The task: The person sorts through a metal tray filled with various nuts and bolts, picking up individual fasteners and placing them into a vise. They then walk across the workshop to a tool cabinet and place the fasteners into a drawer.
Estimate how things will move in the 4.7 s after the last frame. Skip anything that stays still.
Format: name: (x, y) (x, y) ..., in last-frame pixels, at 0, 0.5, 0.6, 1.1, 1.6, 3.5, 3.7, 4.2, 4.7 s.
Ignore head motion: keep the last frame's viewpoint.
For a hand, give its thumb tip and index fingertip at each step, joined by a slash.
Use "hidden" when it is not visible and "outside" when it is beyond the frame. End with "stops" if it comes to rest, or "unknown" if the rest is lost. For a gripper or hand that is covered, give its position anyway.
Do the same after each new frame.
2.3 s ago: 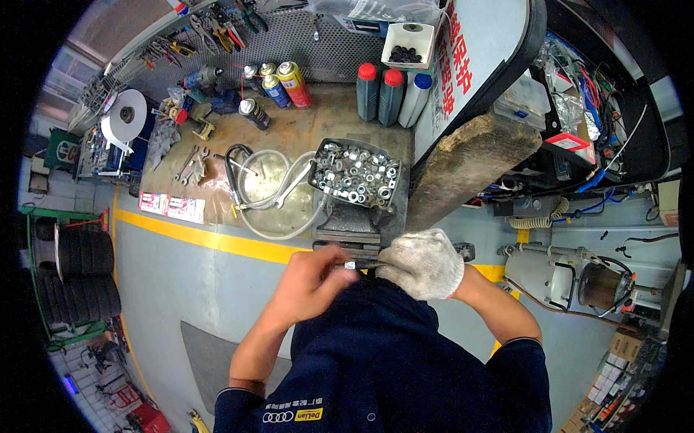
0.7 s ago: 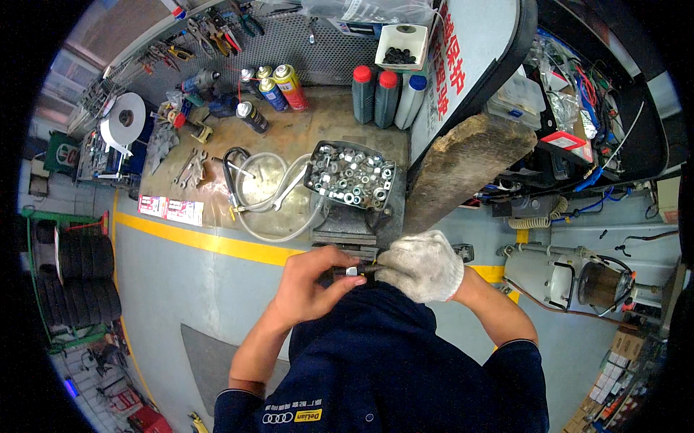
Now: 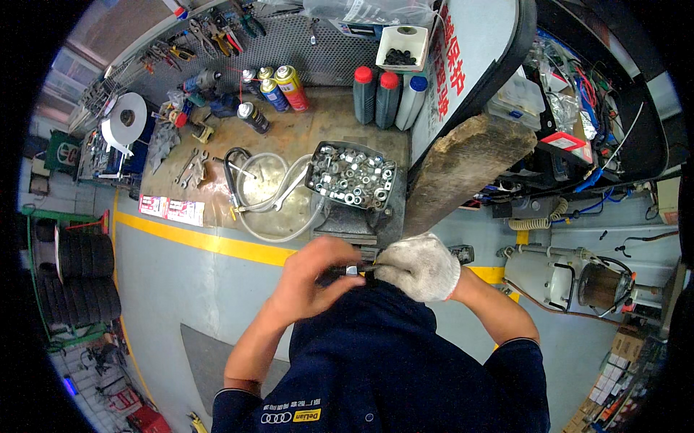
dark threaded metal stud: (367, 270) (366, 273) (368, 277) (366, 275) (364, 276) (365, 281) (365, 285) (370, 277) (371, 272)
silver hex nut: (351, 271) (355, 274) (356, 278) (350, 277) (350, 277) (349, 283) (351, 287) (357, 278) (359, 275)
left hand: (361, 270)/(354, 262) (354, 282)/(353, 272) (351, 284)/(352, 270) (356, 288)/(351, 271) (356, 287)/(348, 269) (352, 287)/(345, 281) (360, 285)/(351, 271) (354, 290)/(351, 268) (368, 286)/(352, 258)
right hand: (381, 277)/(382, 268) (379, 285)/(379, 280) (378, 286)/(378, 279) (373, 287)/(379, 279) (366, 282)/(366, 269) (374, 291)/(370, 284) (381, 296)/(370, 289) (385, 289)/(373, 282) (388, 287)/(374, 280)

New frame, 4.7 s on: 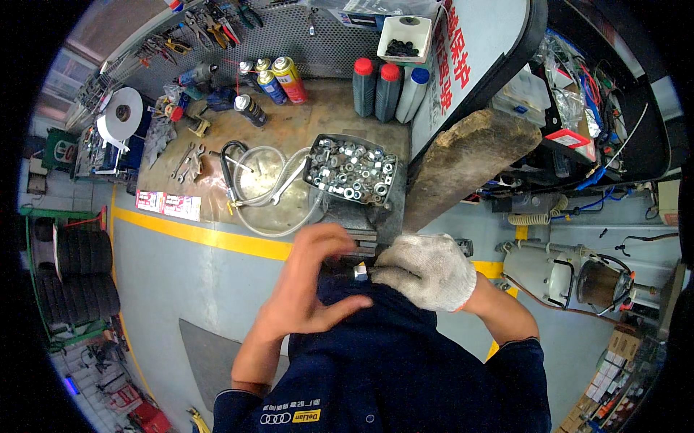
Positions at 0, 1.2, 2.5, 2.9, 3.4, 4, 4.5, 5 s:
dark threaded metal stud: (372, 271) (383, 305) (370, 271) (370, 278) (374, 270) (372, 269) stops
silver hex nut: (360, 274) (370, 307) (348, 275) (351, 282) (351, 278) (351, 274) (347, 274) (344, 275)
left hand: (369, 285)/(353, 256) (383, 319)/(371, 290) (361, 286)/(345, 265) (363, 286)/(349, 277) (359, 281)/(362, 263) (356, 282)/(358, 265) (350, 271)/(352, 258) (353, 271)/(352, 257)
right hand: (389, 286)/(375, 278) (394, 314)/(386, 295) (379, 282)/(384, 267) (371, 287)/(373, 283) (367, 281)/(370, 267) stops

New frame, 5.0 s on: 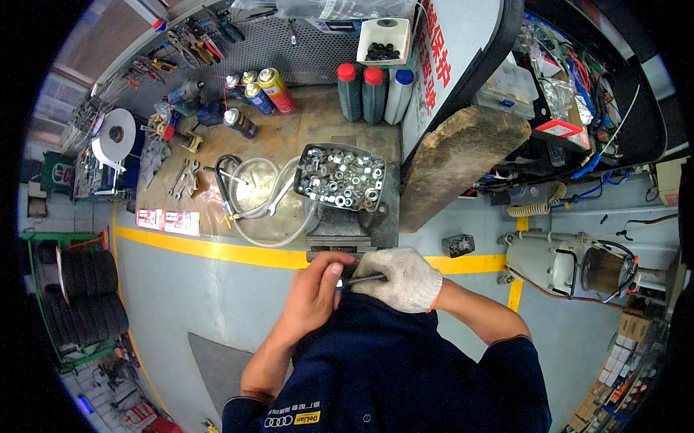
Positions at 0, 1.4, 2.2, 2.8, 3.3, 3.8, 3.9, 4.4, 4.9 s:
dark threaded metal stud: (362, 279) (366, 268) (358, 259) (354, 258) (347, 272) (354, 274) (356, 274) (351, 294) (360, 302)
silver hex nut: (338, 284) hidden hidden hidden (328, 275) (332, 276) (335, 278) (331, 294) (339, 305)
left hand: (347, 279)/(346, 265) (346, 279)/(338, 273) (334, 265)/(328, 268) (330, 259)/(324, 270) (334, 263)/(328, 284) (336, 270)/(334, 281) (339, 275)/(338, 273) (329, 285)/(330, 283) (352, 314)/(335, 291)
right hand: (357, 288)/(363, 275) (360, 270)/(363, 259) (352, 264)/(355, 253) (349, 260)/(354, 255) (352, 281)/(356, 265) (353, 283)/(359, 271) (355, 285)/(358, 271) (373, 304)/(360, 287) (388, 312)/(371, 294)

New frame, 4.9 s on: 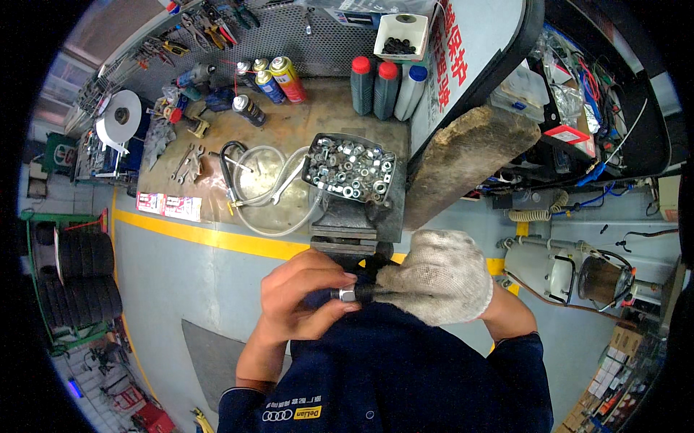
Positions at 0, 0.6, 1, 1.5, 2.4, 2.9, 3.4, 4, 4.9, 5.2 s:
dark threaded metal stud: (369, 292) (368, 292) (384, 277) (382, 269) (360, 271) (361, 274) (361, 276) (359, 273) (360, 268) (362, 256)
silver hex nut: (347, 294) (347, 293) (355, 279) (357, 271) (344, 272) (345, 271) (345, 273) hidden hidden hidden
left hand: (360, 304)/(343, 280) (352, 287)/(344, 288) (364, 288)/(356, 274) (362, 275)/(364, 262) (345, 260)/(339, 286) (351, 278)/(348, 264) (353, 276)/(345, 270) (349, 261)/(336, 267) (350, 253)/(333, 265) (348, 243)/(336, 263)
right hand: (395, 303)/(381, 283) (393, 298)/(379, 285) (382, 289)/(385, 274) (379, 280)/(385, 268) (370, 280)/(368, 270) (369, 281)/(366, 287) (368, 279)/(364, 287) (362, 280)/(360, 276) (364, 274)/(359, 270) (367, 261)/(368, 259)

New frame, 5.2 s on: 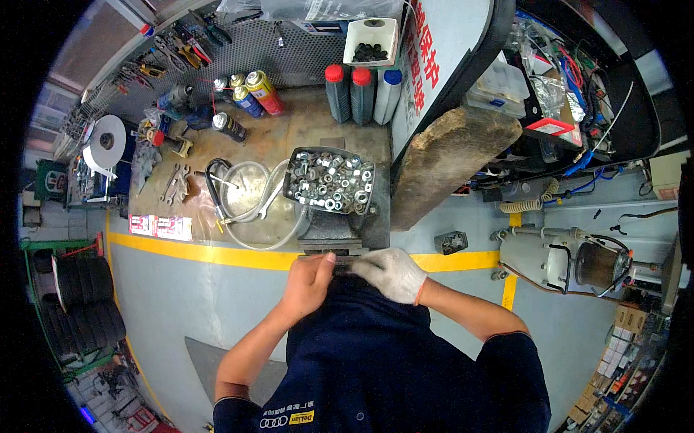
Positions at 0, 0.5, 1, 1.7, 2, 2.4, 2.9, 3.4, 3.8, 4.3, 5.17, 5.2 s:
dark threaded metal stud: (348, 267) (348, 259) (345, 251) (342, 254) (334, 248) (331, 242) (327, 247) (353, 249) (366, 246) (373, 248) stops
left hand: (333, 256)/(324, 276) (328, 236)/(323, 269) (328, 226)/(321, 255) (334, 230)/(309, 247) (327, 227)/(302, 244) (329, 222)/(303, 242) (330, 227)/(303, 234) (326, 205)/(320, 198) (325, 211)/(330, 203) (333, 205)/(348, 202) (330, 199)/(343, 191) (330, 198)/(342, 190)
right hand: (353, 272)/(355, 270) (355, 267)/(358, 265) (355, 253)/(355, 253) (343, 258)/(343, 252) (335, 255)/(337, 245) (339, 260)/(333, 248) (325, 255)/(332, 247) (353, 255)/(360, 247) (367, 252)/(377, 249) (367, 250)/(379, 247) (370, 256)/(380, 254) (370, 255)/(380, 254)

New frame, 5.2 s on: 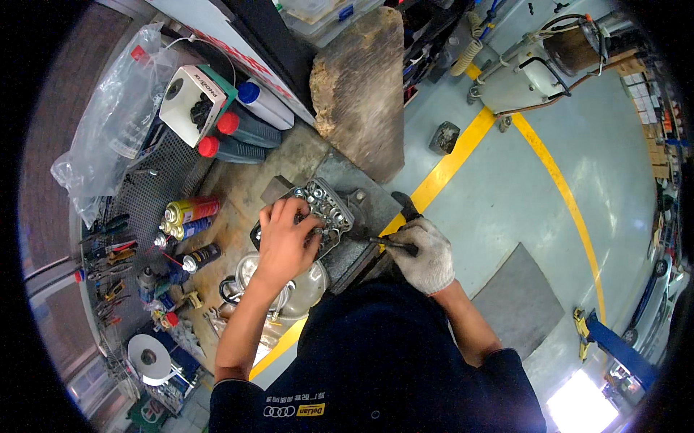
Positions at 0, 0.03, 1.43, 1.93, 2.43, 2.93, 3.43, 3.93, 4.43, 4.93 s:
dark threaded metal stud: (393, 244) (393, 244) (347, 277) (365, 263) (370, 256) (372, 253) (377, 249) (376, 249) (378, 246) (377, 243)
left hand: (315, 240)/(317, 224) (315, 240)/(316, 225) (319, 280)/(320, 268) (323, 247)/(336, 232) (319, 249)/(322, 236) (301, 251)/(310, 235) (305, 262)/(319, 243) (318, 255)/(319, 237) (317, 240)/(317, 213) (319, 244)/(317, 216)
right hand: (392, 247)/(399, 239) (392, 248)/(398, 239) (355, 283)/(357, 273) (363, 270)/(368, 262) (368, 264)/(373, 254) (370, 260)/(375, 251) (377, 257)/(383, 249) (374, 255)/(380, 246) stops

